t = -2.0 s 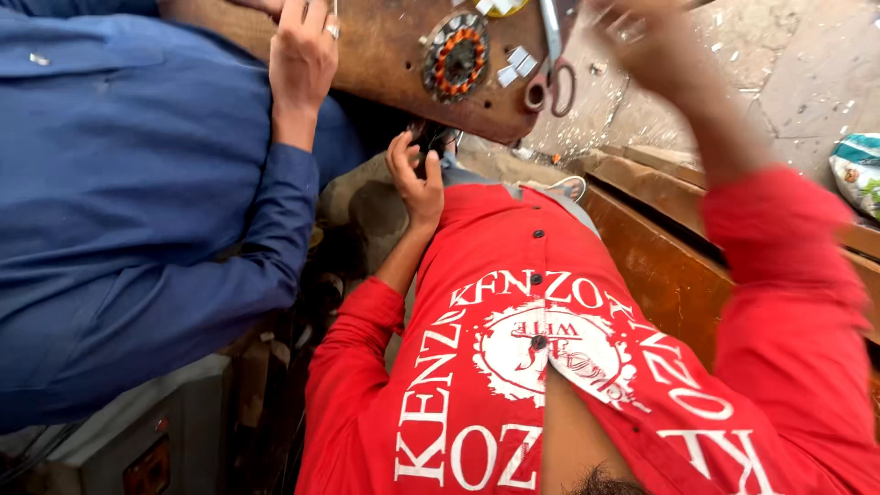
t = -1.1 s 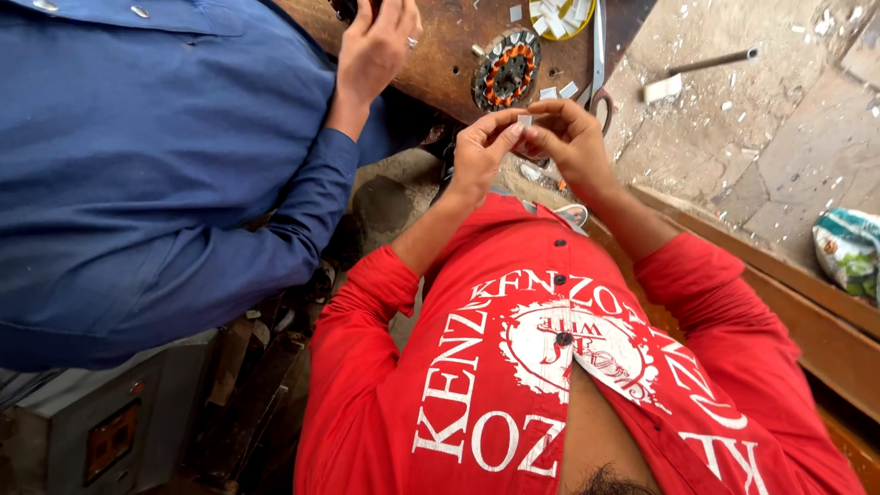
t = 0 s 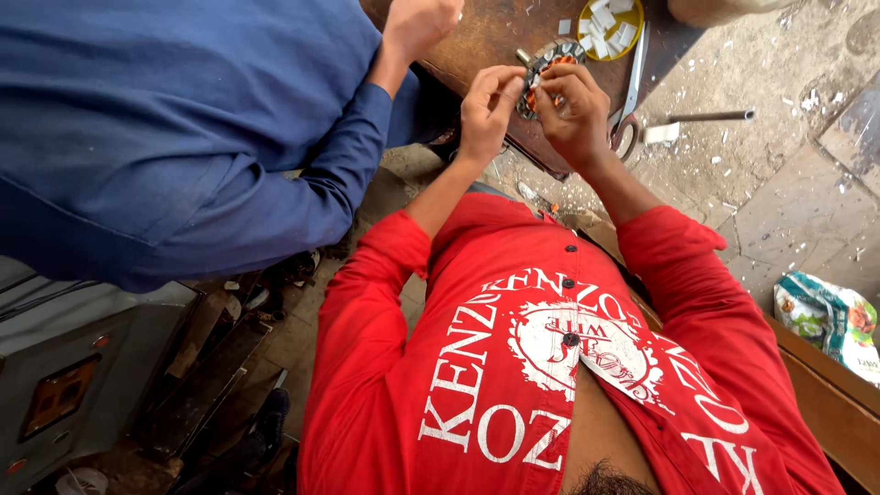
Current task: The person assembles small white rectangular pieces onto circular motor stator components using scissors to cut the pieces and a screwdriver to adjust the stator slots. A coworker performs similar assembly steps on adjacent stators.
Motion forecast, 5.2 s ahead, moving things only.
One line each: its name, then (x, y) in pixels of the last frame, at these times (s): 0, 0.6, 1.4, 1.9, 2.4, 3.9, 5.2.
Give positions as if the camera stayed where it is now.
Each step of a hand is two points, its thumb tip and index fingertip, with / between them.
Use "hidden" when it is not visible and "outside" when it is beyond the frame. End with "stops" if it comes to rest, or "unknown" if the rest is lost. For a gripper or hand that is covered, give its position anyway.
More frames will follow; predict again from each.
round stator with copper coils: (550, 78) (543, 72) (542, 67) (548, 70) (548, 70) (527, 74) (557, 67)
small white rectangular piece: (533, 83) (523, 66) hidden hidden hidden hidden hidden
small white rectangular piece: (597, 105) (597, 105) (581, 96) (573, 87) (537, 126) (530, 45) hidden
left hand: (518, 88)/(523, 77) (514, 71)/(523, 55) (535, 45)/(535, 34) (539, 106)/(536, 86) (525, 127)/(530, 117) (520, 58)/(532, 43) (533, 50)/(527, 38)
right hand: (540, 95)/(546, 94) (528, 80)/(529, 71) (587, 103)/(583, 88) (577, 97)/(576, 86) (542, 123)/(539, 117) (532, 60)/(536, 56) (582, 117)/(578, 105)

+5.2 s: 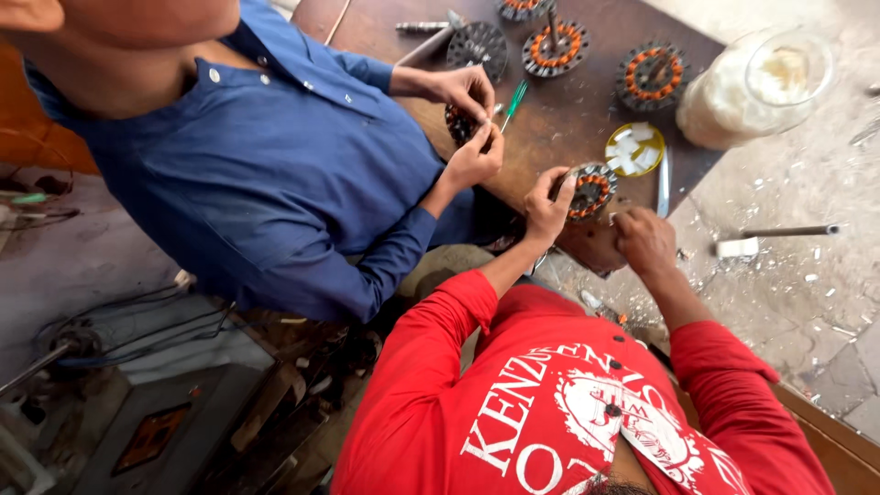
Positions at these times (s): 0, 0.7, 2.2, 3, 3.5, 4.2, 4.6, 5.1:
scissors with reddish-brown handles: (663, 199) (663, 199) (663, 199) (663, 199) (663, 199) (609, 191) (614, 232) (622, 234)
small white rectangular piece: (613, 217) (630, 211) (569, 184) (557, 173) (594, 166) (551, 146) (609, 187) (612, 203)
left hand: (570, 180)/(566, 171) (560, 172)/(559, 168) (556, 186)/(566, 174) (560, 181)/(559, 173) (582, 154)/(572, 151) (546, 150)/(547, 138) (598, 188)/(604, 177) (605, 208)/(612, 199)
right hand: (622, 231)/(617, 222) (628, 216)/(631, 202) (571, 193)/(575, 193) (601, 193)/(643, 169) (674, 184)/(765, 179) (589, 219)/(598, 210) (579, 281)/(611, 233) (576, 281)/(615, 227)

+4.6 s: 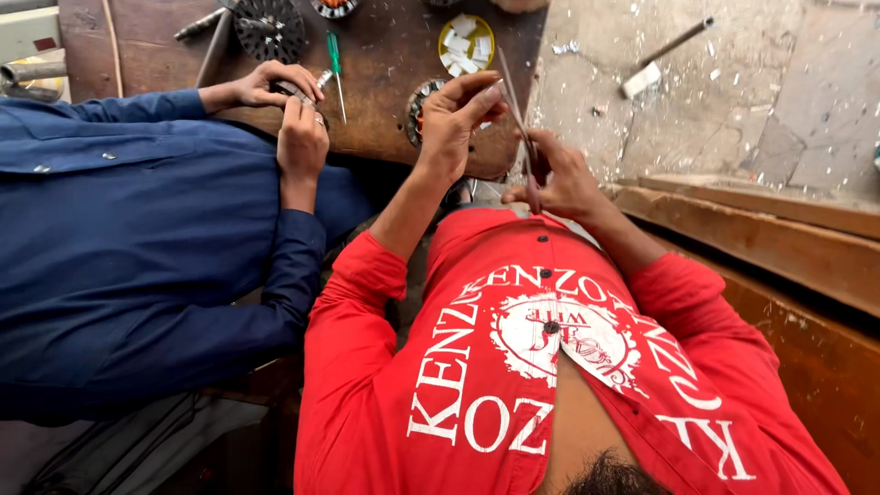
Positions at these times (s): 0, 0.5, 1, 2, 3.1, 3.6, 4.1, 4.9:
scissors with reddish-brown handles: (523, 133) (527, 134) (549, 103) (567, 85) stops
round stator with copper coils: (429, 111) (429, 111) (429, 111) (429, 111) (454, 120) (445, 123) (443, 107) (443, 107)
small white rectangular piece: (500, 87) (507, 104) (493, 148) (472, 119) (467, 92) (463, 89) hidden hidden
small white rectangular piece: (505, 117) (505, 117) (505, 117) hidden hidden hidden hidden (474, 147)
left hand: (488, 92)/(492, 77) (501, 112)/(506, 99) (497, 149)/(497, 128) (468, 116)/(468, 106) (463, 100)/(472, 89) (465, 93)/(475, 82) (436, 92)/(407, 81) (510, 134)/(511, 124)
right hand: (506, 198)/(521, 135) (499, 201)/(518, 129) (535, 145)/(551, 112) (486, 110)/(484, 107) (474, 98)/(478, 98) (472, 101)/(473, 96) (515, 105)/(511, 98) (517, 126)/(513, 119)

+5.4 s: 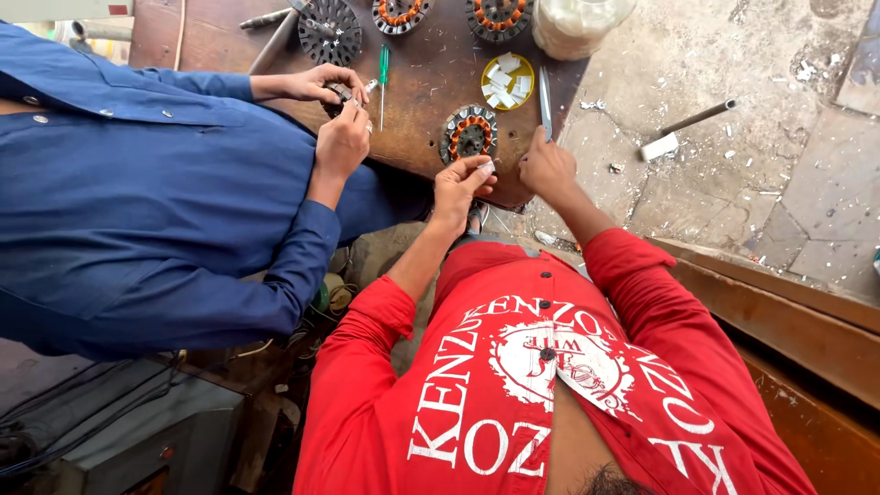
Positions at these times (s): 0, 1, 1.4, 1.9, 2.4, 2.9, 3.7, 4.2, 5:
scissors with reddish-brown handles: (546, 121) (522, 182) (527, 183) (540, 154) (532, 149) stops
round stator with copper coils: (470, 136) (470, 136) (470, 136) (470, 136) (470, 136) (470, 136) (486, 145) (486, 146) (506, 143)
small white rectangular piece: (487, 168) (496, 161) (506, 170) (503, 178) (500, 181) (486, 198) (479, 147) (480, 144) hidden
left hand: (487, 170)/(488, 159) (494, 163)/(496, 151) (503, 170)/(505, 160) (497, 182)/(497, 172) (501, 188)/(500, 181) (486, 204)/(481, 198) (484, 153)/(488, 137) (482, 153)/(481, 136) (497, 129)/(491, 118)
right hand: (526, 161)/(543, 134) (523, 230)/(531, 180) (509, 250)/(523, 180) (521, 196)/(539, 160) (519, 185)/(510, 180) (496, 195)/(491, 198) (484, 156)/(486, 153) (494, 142)/(496, 137) (547, 102)/(547, 79)

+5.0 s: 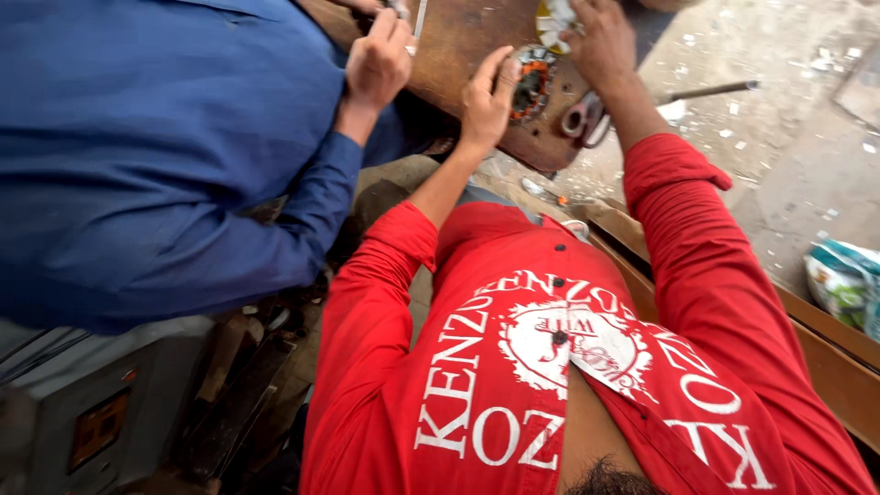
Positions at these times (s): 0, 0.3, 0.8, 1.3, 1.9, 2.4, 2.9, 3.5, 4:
scissors with reddish-brown handles: (588, 115) (588, 115) (588, 115) (588, 115) (588, 115) (588, 115) (616, 81) (606, 98) (592, 142)
round stator with copper coils: (524, 84) (503, 85) stops
small stack of white pieces: hidden hidden hidden (562, 115) (575, 112) (562, 129) (549, 123) (521, 118) (522, 120)
small white rectangular piece: hidden (531, 14) (493, 21) stops
left hand: (513, 63)/(506, 49) (478, 101)/(469, 79) (466, 114)/(462, 97) (562, 119)/(568, 99) (562, 120)/(570, 104) (560, 133)/(565, 119) (548, 127)/(555, 115) (524, 120)/(528, 107) (520, 122)/(524, 113)
right hand: (571, 37)/(577, 9) (572, 21)/(577, 11) (592, 5)/(590, 8) (573, 124)/(557, 105) (580, 112)/(574, 102) (571, 133)/(571, 111) (579, 117)/(606, 94) (549, 135)/(553, 124) (512, 192)/(534, 147)

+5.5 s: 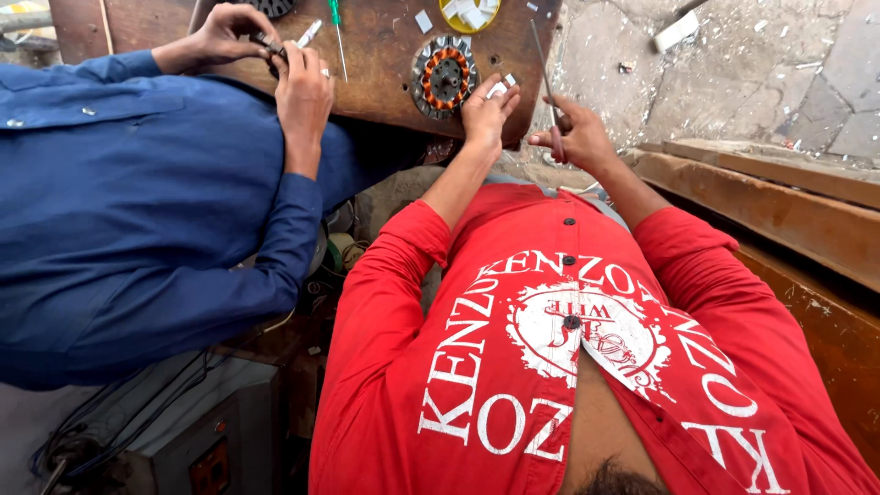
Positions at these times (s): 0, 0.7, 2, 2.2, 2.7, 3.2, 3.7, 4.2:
scissors with reddish-brown handles: (550, 99) (547, 115) (546, 111) (549, 112) (540, 101) (543, 108) (565, 54) outside
small stack of white pieces: (498, 89) (533, 85) (525, 79) (529, 80) (504, 77) (531, 83) (520, 98) (519, 106)
left hand: (502, 89)/(502, 75) (525, 88)/(528, 76) (523, 90)/(527, 80) (522, 89)/(526, 79) (506, 84)/(507, 72) (522, 89)/(525, 76) (519, 102)/(523, 82) (519, 105)/(516, 96)
right hand: (531, 144)/(544, 100) (526, 169)/(546, 109) (527, 171)/(548, 116) (527, 162)/(545, 118) (537, 157)/(551, 117) (522, 162)/(545, 115) (544, 123)/(574, 61) (553, 71)/(552, 46)

